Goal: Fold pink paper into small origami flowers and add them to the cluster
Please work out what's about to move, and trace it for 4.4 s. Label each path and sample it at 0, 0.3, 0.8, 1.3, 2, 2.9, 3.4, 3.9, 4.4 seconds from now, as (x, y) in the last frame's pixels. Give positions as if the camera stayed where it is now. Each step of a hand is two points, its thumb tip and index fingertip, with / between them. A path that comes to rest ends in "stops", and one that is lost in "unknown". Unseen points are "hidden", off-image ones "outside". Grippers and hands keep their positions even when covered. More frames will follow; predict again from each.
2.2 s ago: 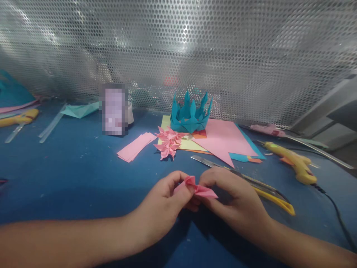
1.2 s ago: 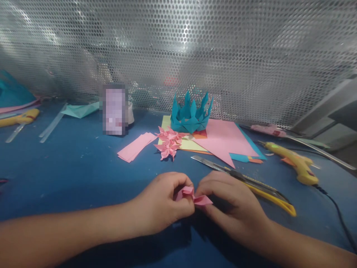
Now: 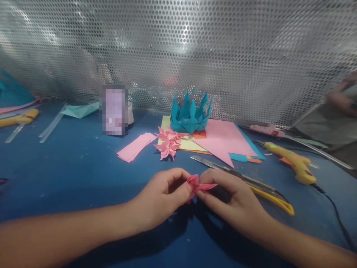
folded pink paper piece: (195, 187) (195, 188) (193, 191) (193, 187) (192, 194) (195, 194) (195, 198) (193, 181) (194, 179)
left hand: (198, 184)/(194, 192) (201, 194)/(194, 197) (193, 199)/(193, 198) (199, 193)/(193, 195) (204, 204)/(198, 204) (203, 191)/(194, 200) (200, 195)/(192, 204) (198, 183)/(189, 169) (199, 182)/(190, 184)
right hand: (200, 191)/(200, 196) (200, 189)/(205, 198) (198, 189)/(201, 197) (199, 186)/(204, 197) (203, 195)/(200, 201) (200, 188)/(203, 188) (197, 189)/(198, 195) (198, 190)/(203, 192) (201, 185)/(208, 169)

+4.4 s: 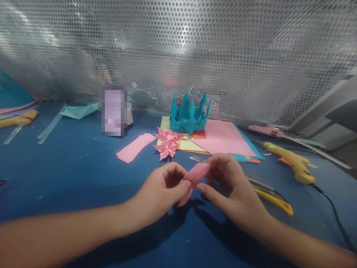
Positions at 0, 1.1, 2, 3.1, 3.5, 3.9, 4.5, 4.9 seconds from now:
folded pink paper piece: (192, 179) (196, 188) (194, 197) (193, 181) (194, 178) (189, 178) (188, 174) (186, 172)
left hand: (198, 182)/(189, 184) (198, 183)/(190, 190) (197, 185)/(190, 193) (196, 175)/(190, 181) (196, 177)/(192, 178) (198, 184)/(196, 180) (198, 178)/(197, 176) (196, 178)/(194, 174)
right hand: (200, 185)/(206, 169) (203, 187)/(197, 188) (202, 190)/(200, 194) (200, 182)/(203, 183) (206, 183)/(200, 186) (203, 184)/(195, 185) (203, 176)/(200, 175) (205, 177)/(196, 174)

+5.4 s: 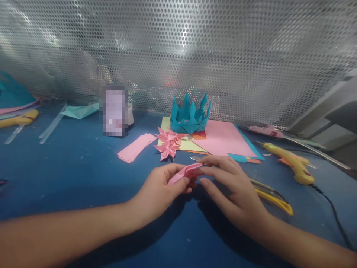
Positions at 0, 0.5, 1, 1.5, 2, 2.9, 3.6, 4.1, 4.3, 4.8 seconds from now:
folded pink paper piece: (185, 173) (186, 172) (187, 173) (189, 177) (188, 179) (187, 177) (190, 179) (189, 182) stops
left hand: (194, 178)/(196, 173) (195, 178)/(198, 172) (191, 177)/(196, 173) (192, 184)/(199, 179) (189, 181)/(196, 176) (191, 178)/(197, 173) (196, 179)/(200, 179) (195, 186)/(200, 185) (196, 187)/(200, 186) (198, 183)/(201, 185)
right hand: (205, 180)/(194, 174) (208, 181)/(195, 172) (206, 176)/(194, 172) (202, 178)/(197, 176) (202, 179)/(196, 182) (207, 196)/(187, 180) (202, 184)/(201, 179) (198, 185)/(200, 185) (199, 184)/(202, 186) (206, 185)/(199, 188)

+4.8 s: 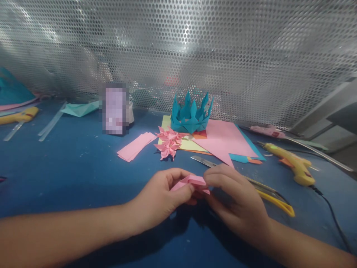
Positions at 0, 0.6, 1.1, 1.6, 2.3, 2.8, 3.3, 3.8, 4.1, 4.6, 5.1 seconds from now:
folded pink paper piece: (191, 182) (191, 182) (187, 179) (189, 180) (188, 178) (185, 179) (187, 179) (189, 189) (191, 187) (187, 197) (188, 195)
left hand: (200, 185)/(203, 186) (200, 182)/(202, 187) (200, 186)/(199, 183) (198, 185)/(198, 181) (199, 183)/(199, 179) (198, 183)/(199, 179) (195, 180)/(198, 178) (197, 191)/(193, 185) (199, 187)/(193, 191) (192, 188)/(198, 191) (193, 182)/(197, 187)
right hand: (208, 186)/(201, 189) (207, 186)/(200, 190) (204, 185)/(197, 188) (205, 190)/(197, 191) (204, 183)/(196, 181) (204, 195)/(190, 183) (200, 186)/(197, 178) (198, 188)/(195, 191) (199, 190)/(197, 193) (197, 191)/(201, 196) (196, 185)/(196, 189)

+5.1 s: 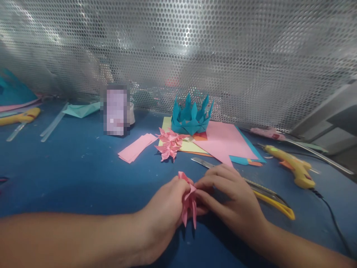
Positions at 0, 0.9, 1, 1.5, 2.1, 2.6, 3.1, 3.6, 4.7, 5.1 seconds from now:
folded pink paper piece: (190, 197) (194, 197) (196, 198) (196, 203) (197, 199) (195, 197) (194, 193) (195, 191) (192, 196) (193, 194)
left hand: (195, 185)/(198, 190) (203, 186)/(205, 190) (205, 188)/(206, 193) (205, 191)/(200, 196) (200, 191)/(198, 195) (200, 191)/(196, 196) (198, 184)/(195, 189) (198, 182)/(193, 191) (196, 196)/(193, 199) (197, 186)/(192, 195)
right hand: (198, 188)/(197, 192) (200, 194)/(199, 186) (201, 196)/(197, 186) (204, 199)/(196, 196) (211, 199)/(203, 205) (206, 199)/(199, 193) (198, 190)/(198, 189) (199, 188)/(200, 190) (195, 197)/(198, 199) (196, 194)/(198, 194)

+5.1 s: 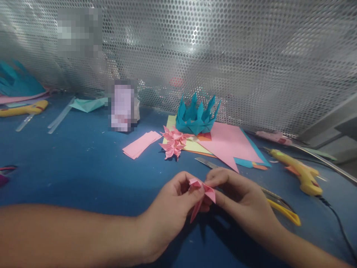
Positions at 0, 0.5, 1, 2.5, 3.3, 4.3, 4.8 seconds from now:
left hand: (207, 184)/(201, 192) (218, 188)/(207, 198) (213, 184)/(205, 194) (204, 189)/(205, 195) (202, 183)/(204, 196) (203, 184)/(207, 191) (204, 185)/(208, 199)
right hand: (207, 191)/(208, 191) (214, 190)/(219, 194) (215, 187)/(216, 178) (223, 196)/(215, 203) (219, 192)/(213, 194) (220, 190)/(217, 196) (219, 190)/(221, 192)

